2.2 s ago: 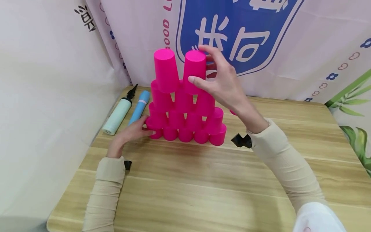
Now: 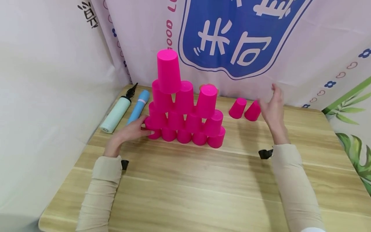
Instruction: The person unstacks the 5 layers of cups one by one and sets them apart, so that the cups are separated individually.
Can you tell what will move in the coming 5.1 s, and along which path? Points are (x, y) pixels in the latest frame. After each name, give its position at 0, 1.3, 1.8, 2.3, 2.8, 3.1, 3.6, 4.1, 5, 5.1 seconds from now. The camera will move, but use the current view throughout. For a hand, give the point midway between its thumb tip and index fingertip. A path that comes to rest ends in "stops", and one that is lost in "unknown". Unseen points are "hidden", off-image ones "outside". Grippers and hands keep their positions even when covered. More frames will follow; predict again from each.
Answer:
pink plastic cup: (169, 72) (169, 69) (215, 48) (276, 82) (282, 101) (274, 108) (267, 112) stops
right hand: (257, 90) (162, 63) (211, 43) (273, 76) (280, 96) (273, 104) (266, 108) (265, 109) (205, 90) (203, 92)

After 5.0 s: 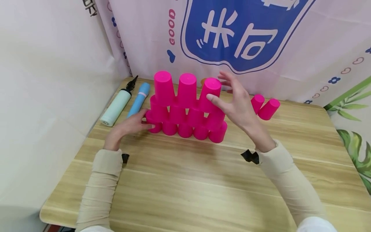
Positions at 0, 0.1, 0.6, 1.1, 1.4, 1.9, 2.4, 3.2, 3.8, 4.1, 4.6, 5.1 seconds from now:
pink plastic cup: (209, 95) (209, 95) (216, 91) (288, 85) (303, 98) (289, 112) (286, 116) (291, 116) stops
pink plastic cup: (187, 91) (187, 91) (187, 91) (187, 91) (187, 91) (187, 91) (187, 91) (187, 91) (188, 90) (194, 86) (256, 91) (253, 112)
right hand: (210, 84) (207, 86) (214, 84) (287, 78) (301, 92) (288, 106) (285, 111) (223, 78) (183, 85) (191, 80) (253, 86) (252, 107)

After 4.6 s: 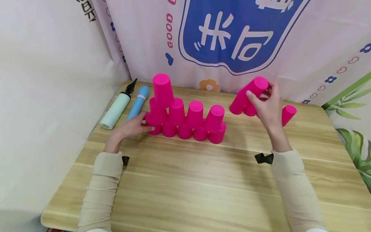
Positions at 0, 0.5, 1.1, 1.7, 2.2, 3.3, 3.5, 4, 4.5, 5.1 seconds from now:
pink plastic cup: (253, 92) (251, 113) (250, 115) stops
pink plastic cup: (163, 91) (163, 91) (163, 91) (163, 91) (163, 90) (279, 109) (273, 112) (264, 119) (258, 118) (258, 118)
right hand: (249, 86) (249, 108) (250, 108) (195, 84) (156, 84) (277, 102) (272, 107) (264, 113) (236, 98) (207, 107)

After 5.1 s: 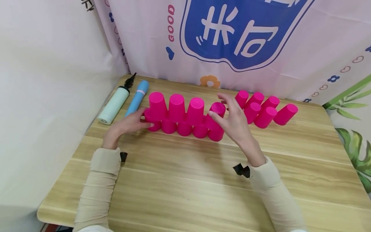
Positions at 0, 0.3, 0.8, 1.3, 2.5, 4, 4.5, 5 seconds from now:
pink plastic cup: (216, 115) (218, 114) (270, 110) (291, 120) (280, 125) (287, 122) stops
pink plastic cup: (195, 111) (195, 111) (195, 111) (195, 111) (195, 111) (196, 111) (199, 111) (237, 107)
right hand: (209, 105) (215, 109) (269, 104) (291, 113) (285, 113) (188, 105) (191, 106) (233, 102)

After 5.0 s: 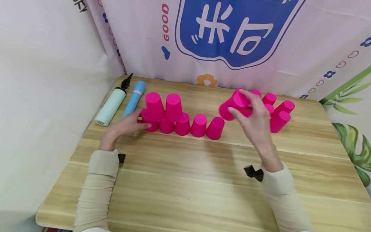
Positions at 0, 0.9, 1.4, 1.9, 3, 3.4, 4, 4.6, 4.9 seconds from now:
pink plastic cup: (233, 106) (271, 128) stops
pink plastic cup: (173, 108) (173, 108) (173, 108) (173, 108) (173, 108) (173, 108) (173, 108) (225, 100) (249, 112)
right hand: (229, 101) (268, 120) (266, 122) (267, 123) (232, 105) (176, 101) (163, 102) (218, 93) (247, 104)

